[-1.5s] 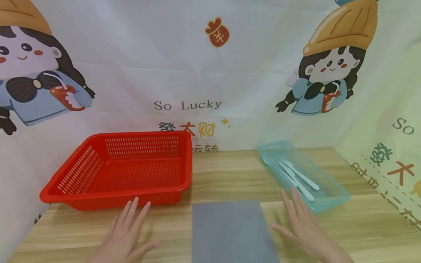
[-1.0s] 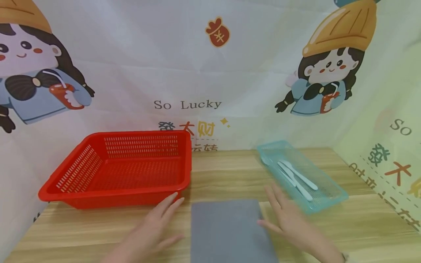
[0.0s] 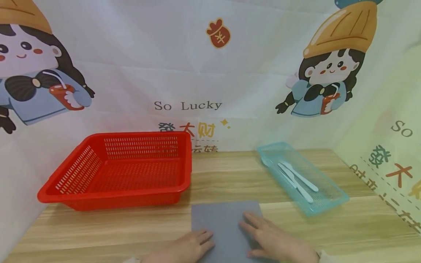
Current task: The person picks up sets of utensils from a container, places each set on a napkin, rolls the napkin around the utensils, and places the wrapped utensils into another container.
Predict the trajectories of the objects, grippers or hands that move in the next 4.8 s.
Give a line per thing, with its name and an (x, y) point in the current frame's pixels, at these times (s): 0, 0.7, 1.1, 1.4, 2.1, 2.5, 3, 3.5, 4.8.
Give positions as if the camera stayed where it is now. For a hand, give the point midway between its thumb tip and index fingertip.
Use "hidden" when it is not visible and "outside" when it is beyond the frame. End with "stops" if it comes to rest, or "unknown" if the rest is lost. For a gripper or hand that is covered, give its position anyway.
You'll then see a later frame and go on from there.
gray napkin: (230, 233) (230, 231) (229, 232) (228, 230) (227, 227) (228, 226) (228, 224) stops
left hand: (208, 246) (213, 246) (215, 243) (214, 237) (213, 230) (208, 227) (209, 230) (209, 230) (235, 184)
right hand: (236, 231) (235, 234) (236, 236) (235, 239) (234, 234) (236, 231) (240, 227) (241, 226) (251, 191)

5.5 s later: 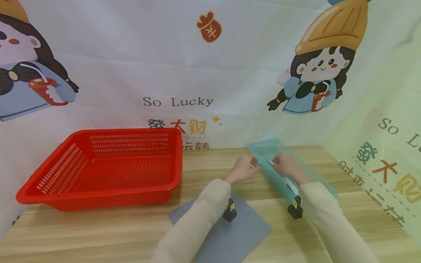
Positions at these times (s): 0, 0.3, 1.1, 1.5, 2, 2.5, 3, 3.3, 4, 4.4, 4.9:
white plastic spoon: (270, 172) (270, 172) (272, 169) (274, 166) (271, 151) (235, 166) (217, 184) (213, 192) (211, 201) stops
left hand: (253, 162) (255, 162) (259, 168) (254, 167) (242, 157) (229, 166) (215, 180) (210, 186) (208, 195) stops
right hand: (264, 161) (262, 164) (265, 168) (268, 168) (262, 154) (231, 171) (214, 185) (208, 192) (208, 205) stops

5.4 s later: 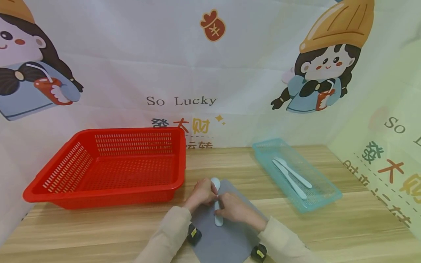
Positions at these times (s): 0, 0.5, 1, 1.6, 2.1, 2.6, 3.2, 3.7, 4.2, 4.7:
white plastic knife: (290, 180) (290, 180) (290, 180) (290, 180) (290, 180) (290, 180) (287, 176) (286, 176) (288, 172) (290, 166)
left hand: (212, 192) (212, 190) (216, 181) (233, 167) (247, 160) (260, 164) (268, 170) (271, 174) (265, 174) (262, 174)
right hand: (213, 205) (212, 201) (219, 190) (244, 171) (269, 160) (279, 169) (280, 176) (281, 177) (279, 177) (279, 166)

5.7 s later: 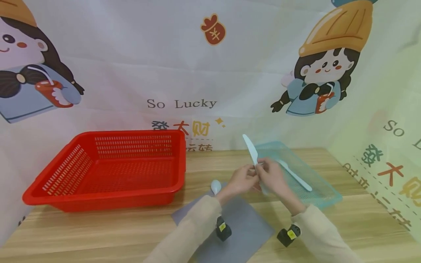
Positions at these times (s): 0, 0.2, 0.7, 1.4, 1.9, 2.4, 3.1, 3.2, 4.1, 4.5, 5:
white plastic spoon: (216, 193) (216, 193) (216, 193) (216, 193) (216, 193) (219, 202) (221, 202) (221, 202) (221, 203) (221, 203) (221, 192)
white plastic knife: (256, 163) (250, 165) (239, 175) (230, 190) (226, 196) (224, 198) (224, 198) (224, 198) (224, 199) (223, 199) (224, 189)
left hand: (251, 169) (246, 172) (233, 180) (213, 191) (211, 196) (212, 195) (212, 193) (212, 193) (213, 192) (212, 191) (219, 182)
right hand: (249, 161) (243, 164) (232, 174) (223, 190) (219, 193) (219, 193) (219, 194) (219, 195) (218, 194) (220, 195) (223, 190)

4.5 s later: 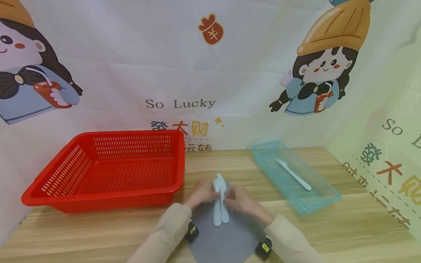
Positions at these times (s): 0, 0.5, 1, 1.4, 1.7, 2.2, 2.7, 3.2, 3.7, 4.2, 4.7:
white plastic spoon: (217, 202) (218, 192) stops
white plastic knife: (222, 199) (222, 187) stops
white plastic fork: (293, 175) (293, 175) (293, 175) (293, 175) (293, 175) (293, 175) (289, 172) (286, 176) (288, 177) (285, 166) (264, 166)
left hand: (211, 191) (218, 182) (236, 166) (249, 162) (256, 164) (260, 170) (264, 174) (269, 178) (263, 176) (258, 174) (254, 171)
right hand: (219, 195) (222, 190) (235, 172) (261, 161) (274, 160) (278, 169) (278, 175) (280, 179) (278, 178) (273, 167) (254, 162)

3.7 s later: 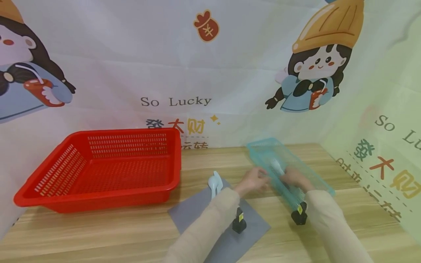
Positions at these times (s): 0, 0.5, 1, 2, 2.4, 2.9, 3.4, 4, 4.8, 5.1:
white plastic fork: (284, 174) (281, 163) (260, 163) (231, 174) (225, 182) (225, 189) (228, 192) stops
left hand: (259, 174) (255, 171) (250, 168) (226, 184) (219, 190) (214, 192) (213, 194) stops
right hand: (274, 175) (269, 165) (250, 159) (224, 175) (219, 182) (219, 188) (221, 189) (221, 189) (221, 192) (218, 198)

